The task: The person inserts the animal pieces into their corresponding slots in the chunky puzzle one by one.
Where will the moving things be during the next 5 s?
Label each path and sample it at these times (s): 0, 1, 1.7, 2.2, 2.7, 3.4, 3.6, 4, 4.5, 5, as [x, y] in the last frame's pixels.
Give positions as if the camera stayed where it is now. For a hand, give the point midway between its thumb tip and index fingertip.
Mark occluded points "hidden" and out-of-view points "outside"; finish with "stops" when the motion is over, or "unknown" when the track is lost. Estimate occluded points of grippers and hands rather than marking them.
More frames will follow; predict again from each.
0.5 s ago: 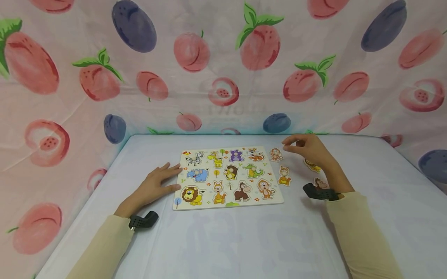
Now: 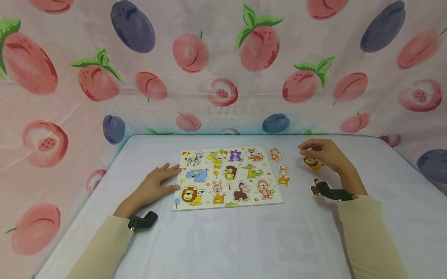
lion puzzle piece: [313, 164] [312, 164] [312, 164] [312, 164] [312, 162] [302, 152] [296, 151] [280, 149] [264, 152] [251, 156]
right hand: [300, 150] [312, 160] [312, 161] [311, 161] [311, 160] [301, 150] [294, 149] [279, 146] [262, 150] [250, 154]

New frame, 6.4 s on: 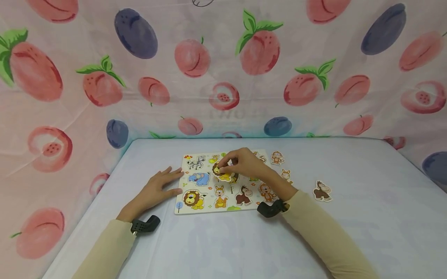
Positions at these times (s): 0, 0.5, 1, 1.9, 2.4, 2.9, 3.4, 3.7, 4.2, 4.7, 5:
lion puzzle piece: [222, 172] [208, 179] [200, 186] [195, 195] [193, 197] stops
right hand: [221, 169] [208, 176] [199, 184] [193, 193] [192, 195] [191, 198] [191, 199] [191, 199] [191, 199] [191, 198] [195, 189]

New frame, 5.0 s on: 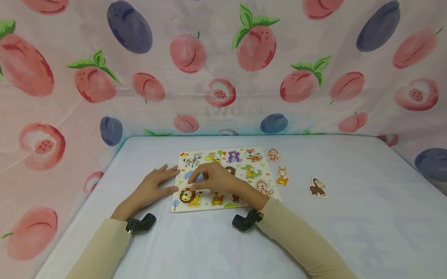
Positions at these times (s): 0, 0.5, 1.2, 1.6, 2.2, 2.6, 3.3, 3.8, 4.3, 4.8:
right hand: [191, 186] [202, 167] [239, 155] [260, 158] [278, 168] [281, 173] [281, 175] [280, 174] [280, 172] [277, 171]

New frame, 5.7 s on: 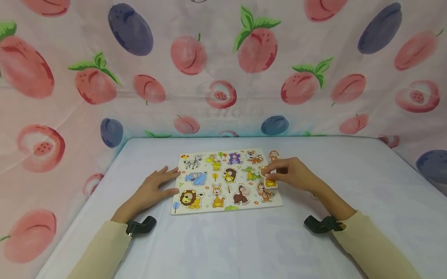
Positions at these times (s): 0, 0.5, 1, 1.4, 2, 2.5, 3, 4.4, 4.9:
orange kangaroo puzzle piece: [268, 178] [257, 180] [242, 180] [232, 184] [221, 191] [218, 196] stops
right hand: [266, 176] [254, 177] [239, 178] [229, 182] [219, 189] [216, 193] stops

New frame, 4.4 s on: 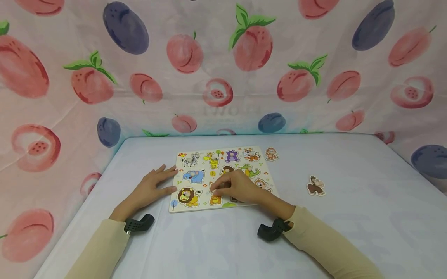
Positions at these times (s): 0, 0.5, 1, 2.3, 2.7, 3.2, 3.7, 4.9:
right hand: [213, 192] [213, 192] [214, 193] [245, 163] [273, 164] [299, 174] [316, 180] [316, 184]

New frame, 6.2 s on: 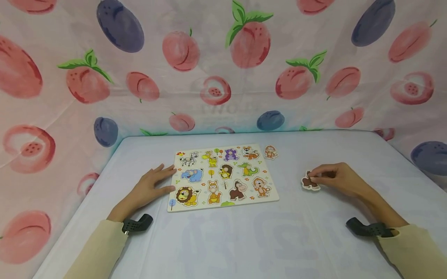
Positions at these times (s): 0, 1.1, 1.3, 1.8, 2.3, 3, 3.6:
brown gorilla puzzle piece: [310, 181] [287, 175] [280, 175] [268, 176] [254, 178] [243, 184] [237, 189]
right hand: [311, 179] [288, 173] [281, 173] [270, 174] [257, 175] [245, 180] [240, 185]

